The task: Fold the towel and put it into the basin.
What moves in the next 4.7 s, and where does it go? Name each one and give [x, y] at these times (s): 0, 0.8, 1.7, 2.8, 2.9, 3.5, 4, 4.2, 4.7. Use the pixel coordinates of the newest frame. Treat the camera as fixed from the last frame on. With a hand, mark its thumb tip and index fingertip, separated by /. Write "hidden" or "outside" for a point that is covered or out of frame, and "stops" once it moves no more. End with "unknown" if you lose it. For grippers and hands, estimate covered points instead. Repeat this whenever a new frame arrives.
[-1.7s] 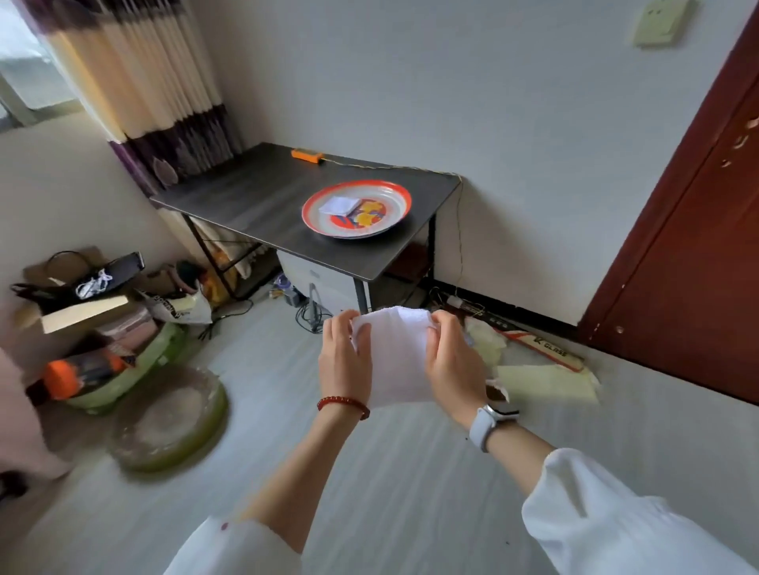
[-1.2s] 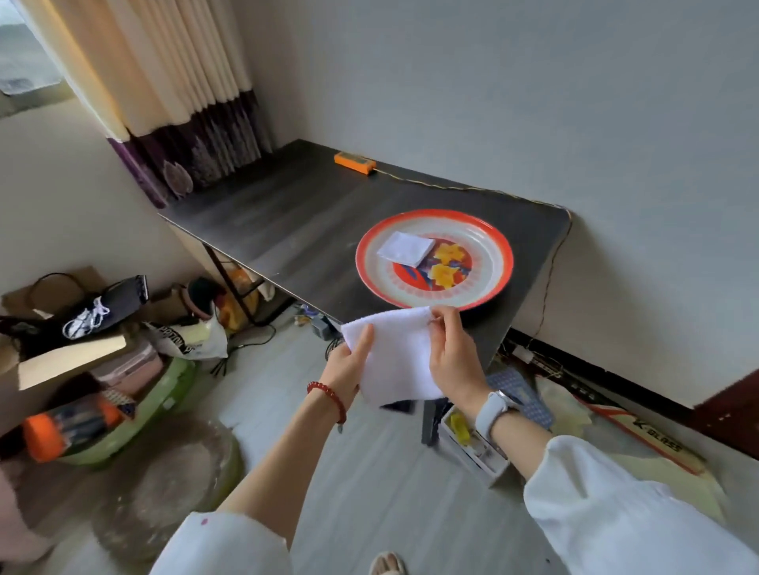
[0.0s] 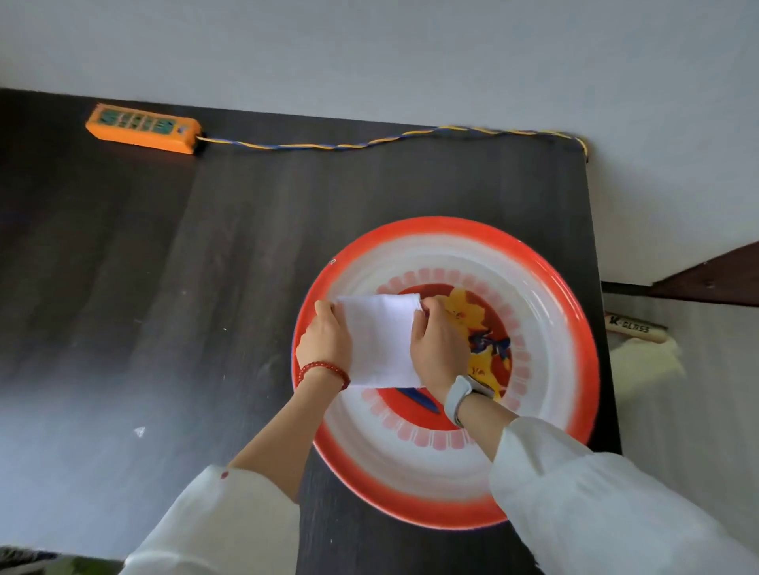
small white towel: [379, 340] [381, 340] outside hidden hidden hidden hidden hidden hidden
left hand: [334, 303]/[334, 318] [382, 346]/[363, 312] outside unknown
right hand: [422, 307]/[423, 301] [399, 353]/[409, 322] outside unknown

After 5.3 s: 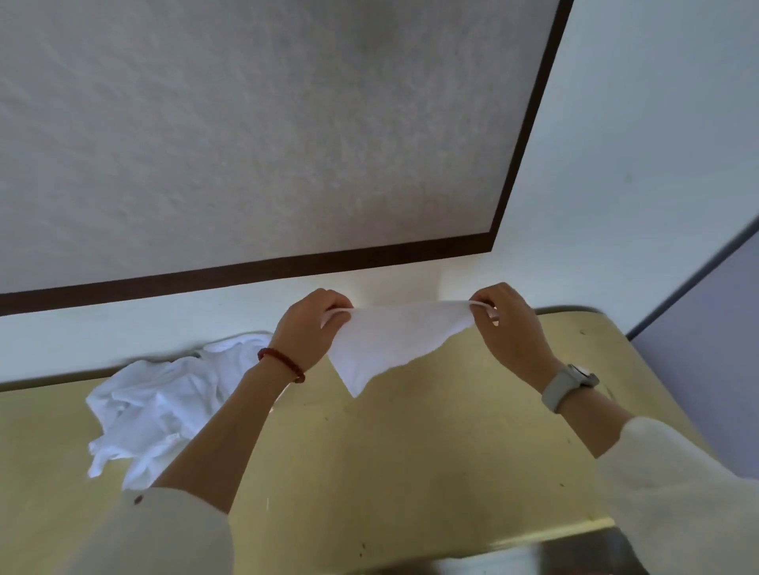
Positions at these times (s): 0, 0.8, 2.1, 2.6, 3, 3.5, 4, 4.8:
small white towel: [397, 336] [424, 443] [423, 430] [420, 426] [422, 430] [419, 420] [407, 431] [396, 447]
left hand: [341, 307]/[346, 306] [372, 430]/[371, 425] [367, 391]/[369, 391] [379, 403]/[383, 393] [401, 426]/[397, 402] [381, 405]/[374, 377] [363, 417]/[344, 405] [359, 392]/[360, 378]
right hand: [477, 303]/[473, 304] [486, 436]/[484, 438] [478, 393]/[476, 392] [462, 402]/[456, 391] [443, 427]/[442, 401] [454, 447]/[464, 434] [467, 430]/[464, 416] [392, 383]/[382, 359]

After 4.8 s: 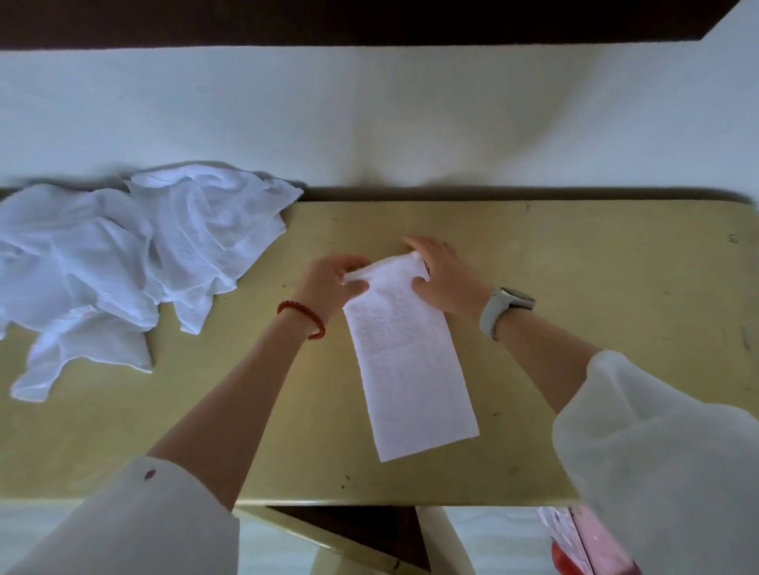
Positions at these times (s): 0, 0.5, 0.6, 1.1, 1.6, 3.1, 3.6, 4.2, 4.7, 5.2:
small white towel: [406, 356] [401, 333] [400, 322] [400, 348] [401, 352] [399, 353] [409, 350] stops
left hand: [364, 282]/[367, 261] [350, 254]/[348, 254] [348, 248]/[347, 250] [354, 358]/[358, 352] [368, 385]/[364, 382] [375, 361]/[371, 327] [388, 363]/[368, 311] [384, 355]/[385, 313] [382, 355]/[386, 318] [381, 358]/[387, 323]
right hand: [415, 274]/[405, 235] [434, 231]/[431, 231] [442, 228]/[433, 228] [440, 343]/[433, 325] [445, 380]/[442, 364] [415, 343]/[412, 322] [459, 327]/[470, 296] [473, 332]/[459, 324] [447, 321]/[449, 306] [467, 321]/[468, 292]

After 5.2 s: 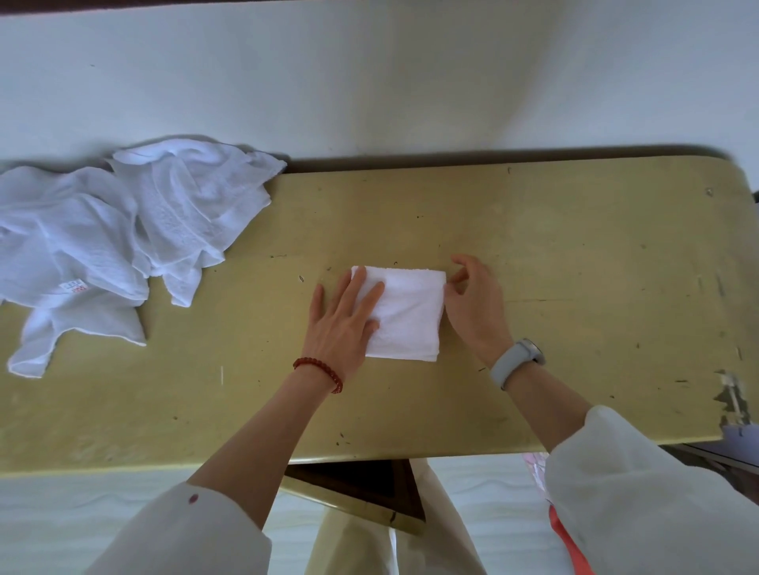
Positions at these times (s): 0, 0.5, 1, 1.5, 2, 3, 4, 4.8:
left hand: [370, 321]/[375, 288] [386, 317]/[388, 279] [379, 319]/[362, 283] [376, 285]/[361, 249] [364, 267]/[348, 283] unknown
right hand: [452, 280]/[452, 254] [427, 334]/[421, 321] [403, 312]/[409, 281] [417, 285]/[436, 263] [427, 273]/[430, 278] unknown

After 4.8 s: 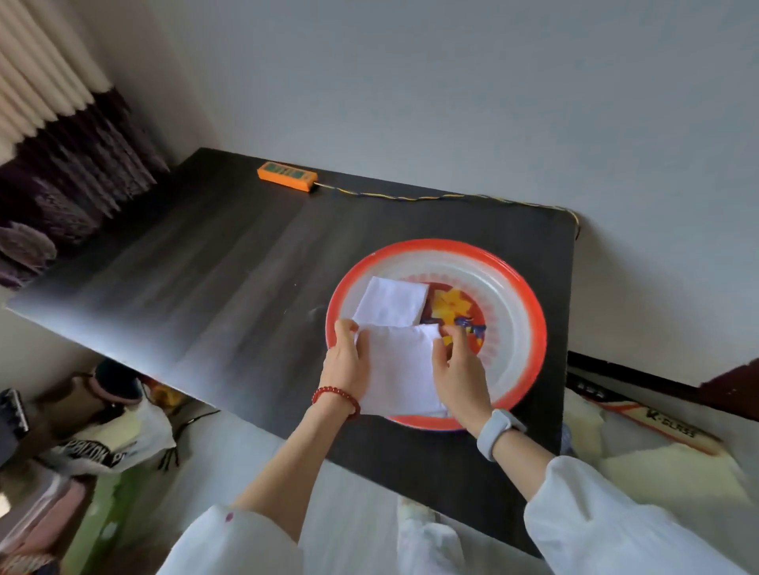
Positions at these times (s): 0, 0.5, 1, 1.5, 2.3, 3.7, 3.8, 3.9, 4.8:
small white towel: [397, 369] [387, 299] [390, 301] [388, 301] [389, 308] hidden hidden hidden hidden
left hand: [360, 329]/[364, 331] [365, 268]/[363, 270] [372, 274]/[370, 276] [372, 285]/[369, 269] [383, 299]/[381, 291] outside unknown
right hand: [437, 338]/[437, 329] [416, 287]/[422, 282] [419, 286]/[425, 282] [418, 289]/[425, 284] [396, 302]/[407, 294] outside unknown

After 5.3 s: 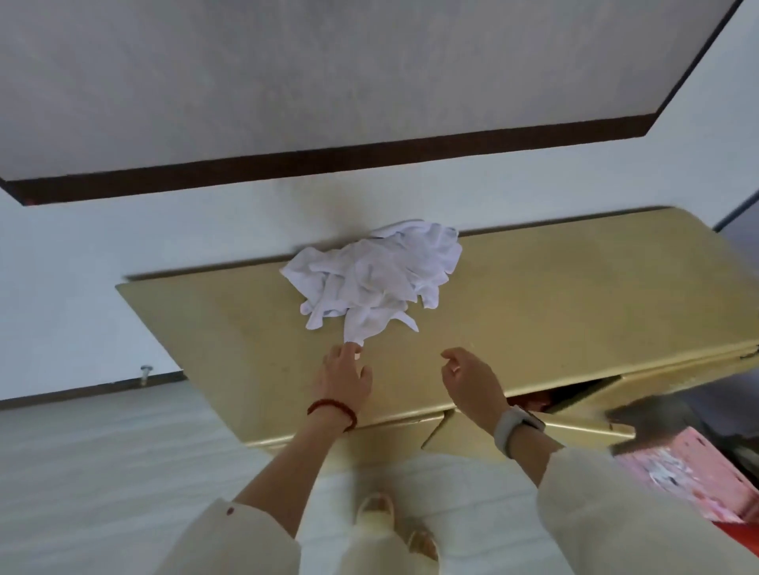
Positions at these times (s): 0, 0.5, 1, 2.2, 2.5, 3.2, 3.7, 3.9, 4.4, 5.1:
small white towel: [375, 320] [375, 316] [439, 230] [591, 310] [586, 311] [584, 309] stops
left hand: [365, 363]/[358, 348] [355, 314]/[356, 319] [404, 187]/[397, 198] [547, 281]/[544, 281] [537, 276]/[535, 278] [535, 271]/[530, 272] [567, 279]/[562, 285] [566, 279]/[560, 283] [565, 276]/[562, 282] [569, 295]/[565, 281]
right hand: [446, 367]/[441, 355] [396, 316]/[398, 320] [481, 182]/[477, 188] [650, 285]/[640, 287] [641, 282]/[634, 284] [637, 281]/[639, 277] [591, 281]/[590, 284] [592, 280]/[588, 282] [595, 277]/[590, 283] [591, 294]/[581, 285]

